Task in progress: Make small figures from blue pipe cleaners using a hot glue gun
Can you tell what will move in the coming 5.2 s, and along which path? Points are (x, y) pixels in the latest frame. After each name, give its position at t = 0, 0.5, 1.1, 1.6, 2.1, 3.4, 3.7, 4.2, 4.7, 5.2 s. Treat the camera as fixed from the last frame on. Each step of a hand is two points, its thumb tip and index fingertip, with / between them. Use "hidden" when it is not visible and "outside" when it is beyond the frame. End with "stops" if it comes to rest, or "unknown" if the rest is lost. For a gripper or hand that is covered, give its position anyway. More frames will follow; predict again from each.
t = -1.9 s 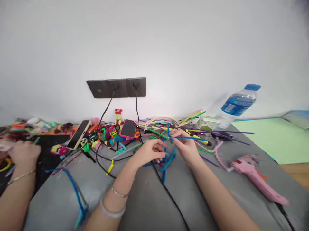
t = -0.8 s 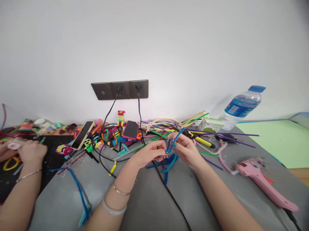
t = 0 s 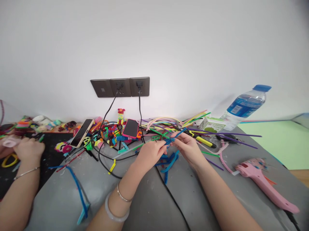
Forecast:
short blue pipe cleaner: (173, 139) (171, 140) (173, 139) (172, 140) (165, 139) (170, 146) (169, 143) (168, 141) (167, 141) (172, 149)
left hand: (166, 146)/(167, 154) (169, 147)/(170, 150) (166, 144)/(168, 151) (165, 142)/(168, 142) (167, 137)/(164, 138) (175, 155)/(165, 146) (172, 149)/(164, 144) (170, 142)/(165, 142) (170, 141)/(164, 140) (176, 156)/(168, 156)
right hand: (172, 138)/(171, 137) (172, 139)/(172, 137) (171, 138)/(171, 138) (170, 139)/(170, 141) (169, 140)/(168, 142) (172, 144)/(169, 143) (173, 139)/(171, 137) (172, 139)/(171, 137) (176, 138)/(175, 137) (174, 145)/(173, 144)

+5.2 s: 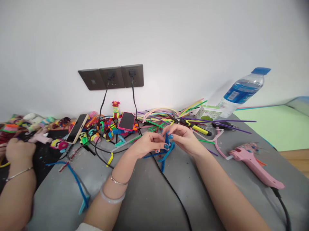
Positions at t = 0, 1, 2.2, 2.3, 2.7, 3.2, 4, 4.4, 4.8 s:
short blue pipe cleaner: (167, 139) (165, 132) (165, 131) (164, 131) (163, 130) (162, 133) (161, 132) (163, 135) (165, 138)
left hand: (171, 146)/(164, 146) (170, 137)/(161, 137) (160, 135)/(162, 138) (159, 134)/(162, 136) (159, 133)/(161, 133) (162, 134)/(161, 134) (163, 131)/(160, 134) (165, 135)/(163, 138) (167, 139)/(164, 142)
right hand: (169, 135)/(169, 135) (169, 131)/(169, 131) (168, 127)/(168, 127) (168, 127)/(168, 127) (166, 127)/(164, 128) (163, 130)/(163, 133) (164, 129)/(163, 129) (165, 132)/(163, 135) (168, 137)/(166, 138)

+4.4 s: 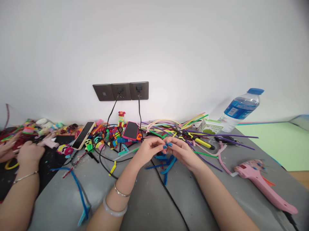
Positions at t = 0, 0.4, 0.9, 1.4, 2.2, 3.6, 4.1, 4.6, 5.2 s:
short blue pipe cleaner: (166, 146) (169, 149) (164, 140) (164, 141) (162, 140) (163, 144) (168, 138) (167, 141) (172, 137)
bunch of folded blue pipe cleaners: hidden hidden hidden hidden hidden (151, 136) (162, 141) (159, 140) (157, 140)
left hand: (168, 146)/(167, 149) (170, 150)/(167, 153) (159, 140)/(161, 141) (161, 140)/(163, 143) (158, 140)/(161, 140) (153, 133)/(153, 130) (163, 143)/(164, 137) (164, 140)/(162, 137) (159, 136)/(160, 136)
right hand: (168, 144)/(167, 146) (171, 148)/(169, 150) (170, 140)/(168, 139) (167, 141)/(162, 140) (167, 142)/(161, 140) (162, 144)/(163, 144) (166, 140)/(168, 140) (165, 142)/(163, 142) (168, 139)/(167, 139)

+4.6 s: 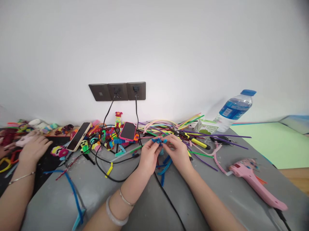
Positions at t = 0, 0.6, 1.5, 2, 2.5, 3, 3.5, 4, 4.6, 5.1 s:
short blue pipe cleaner: (164, 141) (169, 138) (167, 141) (167, 142) (169, 141) (168, 149) (178, 139) (173, 134) (162, 141) (160, 143)
left hand: (161, 141)/(160, 138) (156, 137)/(157, 136) (163, 139)/(166, 138) (165, 142)/(167, 139) (158, 138)/(157, 140) (160, 138)/(160, 141) (154, 137)/(154, 139) (160, 140)/(161, 137) (156, 138)/(159, 138) (163, 141)/(163, 138)
right hand: (162, 142)/(160, 142) (165, 140)/(165, 140) (161, 143)/(161, 144) (160, 146)/(163, 146) (166, 142)/(161, 142) (160, 149)/(159, 150) (171, 136)/(174, 137) (172, 135)/(172, 132) (163, 142)/(165, 141) (162, 143)/(162, 142)

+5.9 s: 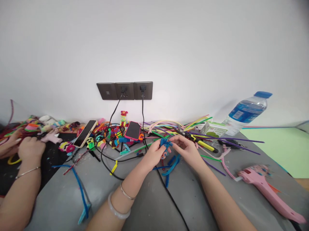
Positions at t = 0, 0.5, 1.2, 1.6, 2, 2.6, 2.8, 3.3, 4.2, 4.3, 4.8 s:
short blue pipe cleaner: (167, 143) (166, 147) (169, 145) (170, 148) (166, 148) (169, 142) (170, 143) (168, 144) (173, 143) (172, 146) (168, 150)
bunch of folded blue pipe cleaners: (164, 142) (164, 146) (165, 145) (165, 147) (164, 147) (160, 141) (164, 144) (165, 144) (165, 149) stops
left hand: (170, 144)/(169, 146) (166, 150)/(166, 135) (168, 147)/(168, 148) (167, 148)/(168, 153) (168, 150)/(167, 156) (164, 142)/(166, 146) (168, 146)/(164, 151) (170, 144)/(165, 151) (165, 142)/(172, 148) (165, 140)/(176, 148) (165, 139)/(179, 151)
right hand: (170, 143)/(169, 141) (168, 146)/(167, 143) (171, 141)/(172, 144) (173, 144)/(173, 148) (171, 149)/(171, 150) (173, 144)/(174, 145) (170, 142)/(172, 144) (168, 143)/(170, 146) (176, 138)/(174, 142) (173, 141)/(171, 144) (169, 146)/(169, 148)

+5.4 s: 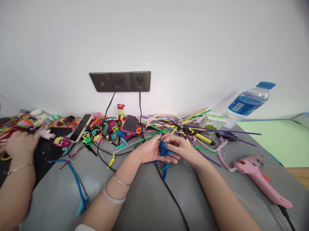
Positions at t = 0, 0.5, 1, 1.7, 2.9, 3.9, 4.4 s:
short blue pipe cleaner: (165, 148) (165, 145) (165, 139) hidden hidden hidden hidden
bunch of folded blue pipe cleaners: (164, 149) (164, 146) (161, 139) (150, 140) (161, 143) (169, 153) (169, 153)
long blue pipe cleaner: (168, 165) (168, 165) (168, 165) (169, 160) (183, 128) (182, 130) (179, 136)
left hand: (162, 133)/(178, 147) (170, 141)/(173, 148) (167, 137)/(166, 141) (162, 131)/(152, 142) (166, 147)/(167, 138) (170, 146)/(173, 143) (167, 142)/(169, 138)
right hand: (164, 144)/(166, 148) (164, 137)/(165, 139) (166, 136)/(166, 137) (173, 153)/(171, 154) (184, 126)/(183, 127) (184, 126)/(184, 127) (172, 134)/(178, 136)

